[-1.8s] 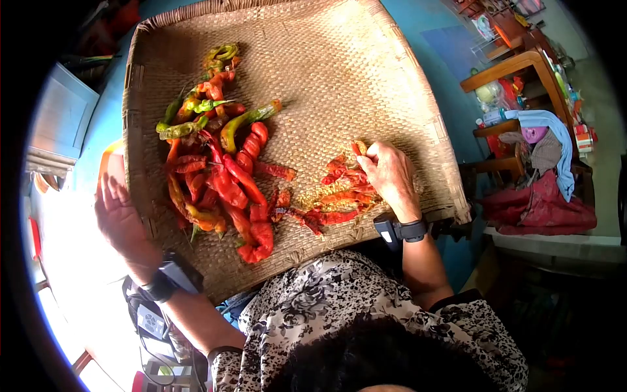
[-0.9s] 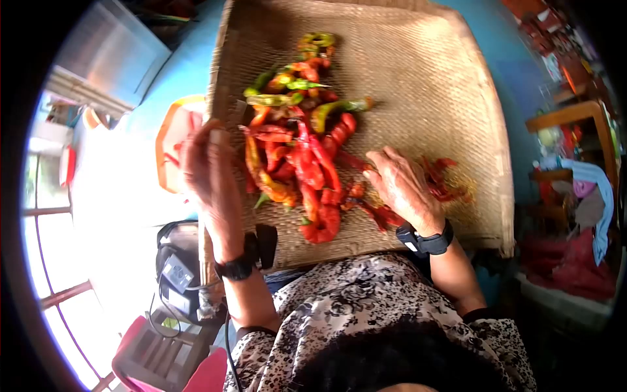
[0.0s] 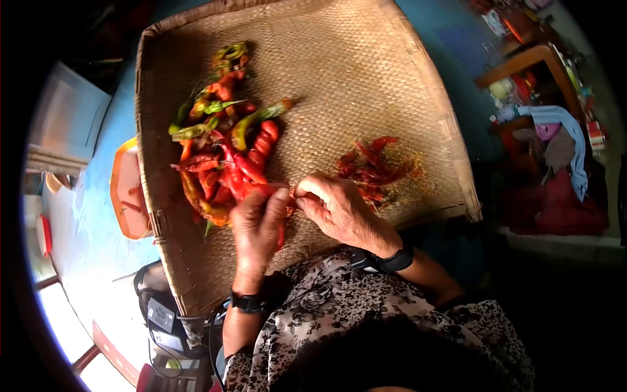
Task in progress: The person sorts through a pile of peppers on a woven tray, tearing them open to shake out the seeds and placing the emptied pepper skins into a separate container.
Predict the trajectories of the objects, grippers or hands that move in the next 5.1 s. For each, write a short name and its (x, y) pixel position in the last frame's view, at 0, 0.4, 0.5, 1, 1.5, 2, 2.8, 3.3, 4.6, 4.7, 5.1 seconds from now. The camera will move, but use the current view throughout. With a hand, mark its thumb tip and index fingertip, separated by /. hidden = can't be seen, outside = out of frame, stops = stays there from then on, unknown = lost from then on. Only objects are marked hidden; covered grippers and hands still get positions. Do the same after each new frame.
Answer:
long red pepper skin: hidden (370, 156) (370, 156) (370, 158) (309, 164) (178, 171) hidden hidden hidden hidden hidden
short dried red pepper: (348, 161) (348, 161) (348, 161) (348, 161) (348, 161) (348, 161) (340, 165) (303, 193) hidden hidden hidden
small red-orange pepper piece: (293, 196) (293, 196) (293, 196) (293, 196) (293, 196) (293, 196) hidden hidden (311, 187) (310, 185) hidden
left hand: (280, 187)/(283, 187) (104, 197)/(111, 184) (132, 191)/(130, 175) (328, 199)/(328, 185) (333, 190)/(331, 192) (208, 173)/(218, 175) (303, 192)/(300, 178) (311, 190)/(313, 179) (306, 186)/(302, 177) (305, 186)/(304, 183) (103, 195)/(93, 197)
right hand: (305, 193)/(308, 189) (391, 143)/(383, 132) (389, 142)/(383, 135) (389, 146)/(388, 145) (340, 184)/(341, 177) (327, 197)/(326, 192) (361, 160)/(357, 154) (325, 190)/(325, 179) (320, 189)/(320, 180) (313, 192)/(313, 182) (322, 172)/(309, 167)

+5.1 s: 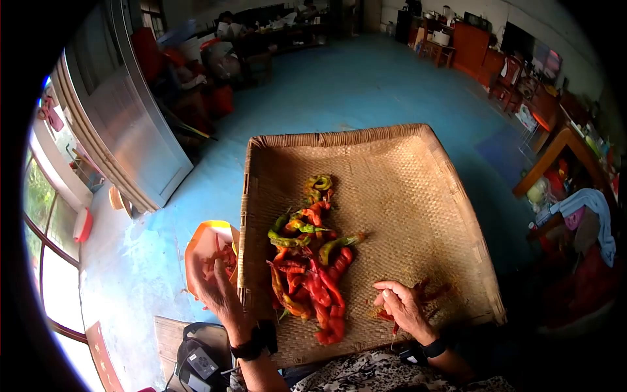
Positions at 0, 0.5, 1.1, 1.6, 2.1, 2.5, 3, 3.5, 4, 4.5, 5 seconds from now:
thin dark red dried pepper: hidden (373, 318) (272, 258) hidden hidden hidden hidden hidden hidden hidden hidden
small red pepper skin: (383, 284) (383, 284) (383, 284) (382, 286) (371, 305) hidden hidden hidden hidden hidden hidden
dried red pepper skin: hidden hidden hidden (436, 292) (436, 292) (430, 293) (420, 287) (341, 277) hidden hidden hidden
dried orange-red pepper: (404, 303) (404, 303) (404, 303) (404, 303) (404, 303) (404, 303) (404, 303) (401, 304) (398, 304) (411, 295) (413, 292)
left hand: (219, 260)/(206, 257) (385, 325)/(383, 315) (291, 279)/(292, 271) (281, 274)/(282, 259) (367, 303)/(367, 299) (230, 261)/(236, 250) (367, 300)/(370, 290) (342, 296)/(346, 299) (236, 265)/(237, 251) (384, 304)/(386, 294) (399, 306)/(397, 296)
right hand: (384, 289)/(375, 284) (383, 284)/(372, 281) (417, 270)/(413, 260) (384, 288)/(391, 286) (370, 305)/(376, 303) (439, 295)/(435, 287) (419, 294)/(421, 296) (395, 311)/(400, 294) (408, 306)/(407, 293) (416, 296)/(415, 287) (407, 299)/(405, 294)

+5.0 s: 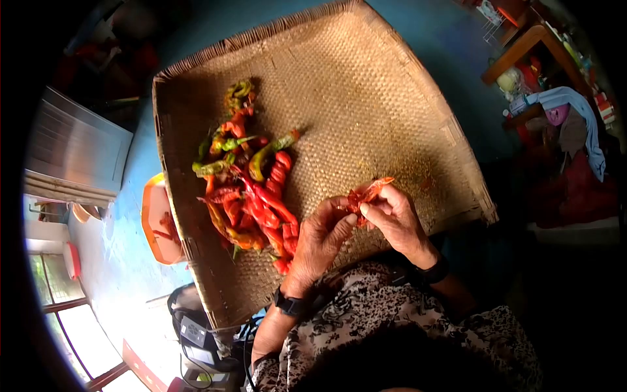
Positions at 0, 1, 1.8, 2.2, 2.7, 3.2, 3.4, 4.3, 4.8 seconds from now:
dried orange-red pepper: (368, 193) (383, 180) (337, 219) (340, 212) (318, 218) (183, 184) hidden hidden hidden
long dried red pepper: (353, 224) (353, 224) (353, 224) (353, 224) (353, 224) (367, 213) (365, 215) (239, 200) hidden
left hand: (353, 214)/(351, 201) (155, 213)/(153, 210) (320, 224)/(321, 216) (156, 209)/(166, 209) (313, 230)/(309, 214) (168, 206)/(177, 192) (143, 222)/(150, 207) (238, 199)/(248, 199) (212, 204)/(211, 186)
right hand: (363, 203)/(359, 196) (370, 181)/(360, 185) (329, 236)/(331, 240) (337, 217)/(324, 224) (322, 226)/(318, 233) (391, 202)/(386, 192) (391, 206)/(385, 197) (376, 188)/(371, 181) (377, 182)/(377, 182)

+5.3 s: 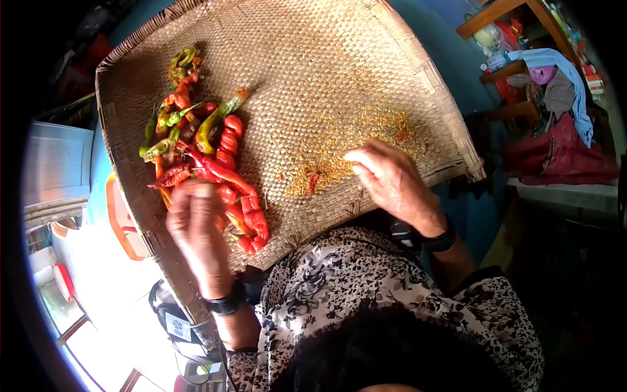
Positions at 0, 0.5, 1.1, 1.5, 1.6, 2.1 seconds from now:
thin dried pepper scrap: (363, 178) (361, 172) (315, 162) (311, 168) (309, 163) (330, 159)
left hand: (200, 184)/(207, 184) (113, 214)/(116, 192) (312, 185)/(303, 182) (318, 184)/(311, 181) (321, 186)/(312, 182) (328, 157)/(325, 154)
right hand: (354, 167)/(349, 161) (368, 167)/(368, 164) (329, 170)/(333, 163) (325, 173)/(327, 165) (325, 170)/(327, 162) (337, 164)/(339, 157)

